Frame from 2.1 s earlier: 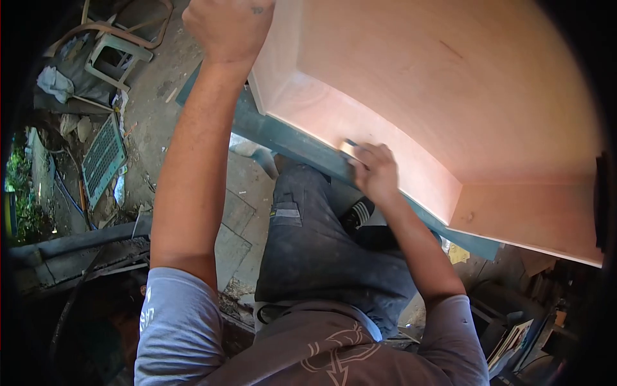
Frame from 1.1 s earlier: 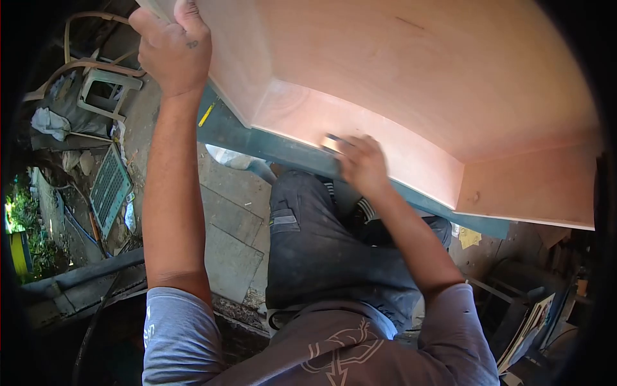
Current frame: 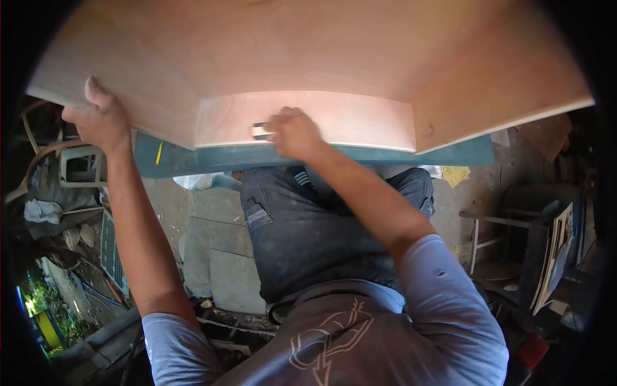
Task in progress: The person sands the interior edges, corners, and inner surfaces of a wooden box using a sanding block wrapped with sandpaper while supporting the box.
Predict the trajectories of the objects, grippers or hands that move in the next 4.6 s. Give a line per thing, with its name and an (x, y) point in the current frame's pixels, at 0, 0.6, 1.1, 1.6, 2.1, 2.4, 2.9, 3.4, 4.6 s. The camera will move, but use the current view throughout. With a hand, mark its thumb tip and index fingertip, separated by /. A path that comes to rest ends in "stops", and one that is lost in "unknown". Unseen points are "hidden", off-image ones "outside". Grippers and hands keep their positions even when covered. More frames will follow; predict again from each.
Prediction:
wooden sanding block wrapped in dark sandpaper: (280, 131) (271, 130) (270, 126) (238, 135) (222, 135) (244, 137) (226, 140) (223, 140) (246, 138)
left hand: (94, 76)/(81, 101) (103, 88)/(83, 104) (273, 133)/(273, 112) (258, 139)/(259, 125) (247, 138)/(246, 124) (256, 142)/(259, 128) (263, 136)/(234, 123) (260, 132)/(236, 126) (238, 140)/(242, 124)
right hand: (278, 139)/(274, 131) (369, 135)/(397, 113) (516, 61)/(519, 66) (513, 74)/(518, 70) stops

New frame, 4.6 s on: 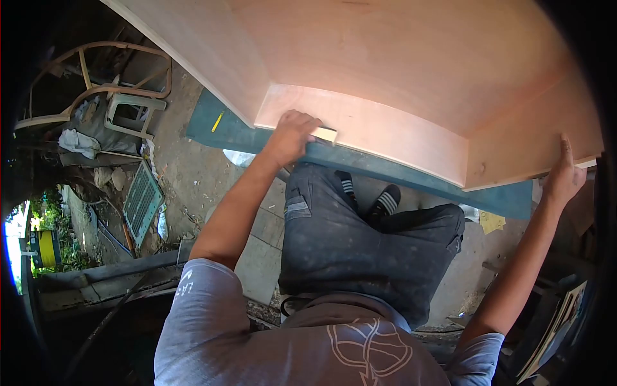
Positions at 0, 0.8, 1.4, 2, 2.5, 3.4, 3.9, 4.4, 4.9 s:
wooden sanding block wrapped in dark sandpaper: (310, 130) (288, 122) (329, 112) (368, 110) (402, 116) (386, 132) (335, 123) (346, 131) (422, 161)
left hand: (301, 131)/(308, 117) (298, 135)/(305, 121) (337, 122)/(344, 110) (366, 119)/(373, 104) (395, 122)/(403, 109) (375, 139)/(384, 124) (336, 133)/(347, 118) (344, 139)/(355, 125) (410, 166)/(422, 154)
right hand: (563, 134)/(569, 131) (564, 136)/(569, 131) (560, 136)/(564, 131) (563, 140)/(564, 137) (562, 141)/(564, 137) (564, 142)/(565, 140) stops

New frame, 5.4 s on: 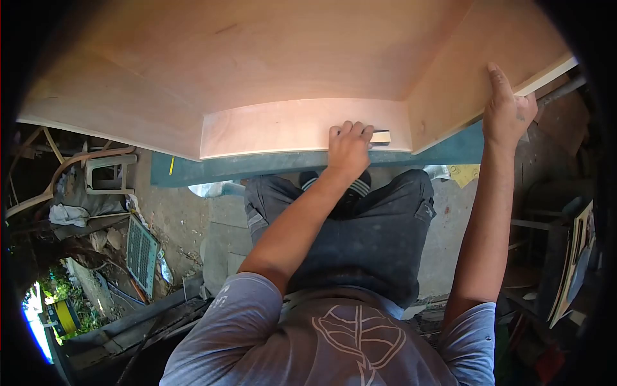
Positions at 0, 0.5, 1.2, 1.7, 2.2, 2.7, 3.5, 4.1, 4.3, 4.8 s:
wooden sanding block wrapped in dark sandpaper: (362, 137) (337, 133) (370, 115) (300, 113) (266, 109) (314, 105) (277, 103) (280, 102) (337, 97) (320, 98)
left hand: (362, 147)/(367, 131) (337, 139)/(340, 123) (368, 125)/(372, 109) (307, 121)/(311, 104) (274, 115)/(278, 100) (315, 112)/(320, 99) (282, 112)/(286, 98) (288, 109)/(292, 98) (333, 107)/(336, 101) (319, 107)/(321, 101)

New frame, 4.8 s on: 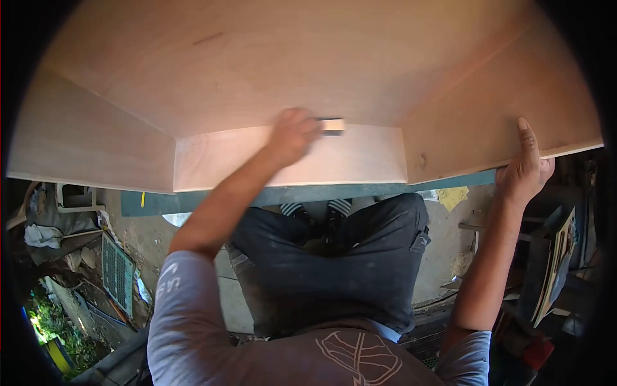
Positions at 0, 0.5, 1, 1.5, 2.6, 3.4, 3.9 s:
wooden sanding block wrapped in dark sandpaper: (314, 125) (301, 126) (289, 127) (306, 125) (314, 124) (384, 128) (386, 137)
left hand: (312, 136)/(315, 129) (298, 137)/(301, 129) (290, 139)/(293, 133) (298, 140)/(304, 133) (309, 138)/(310, 135) (390, 143)/(389, 140) (374, 149)/(385, 134)

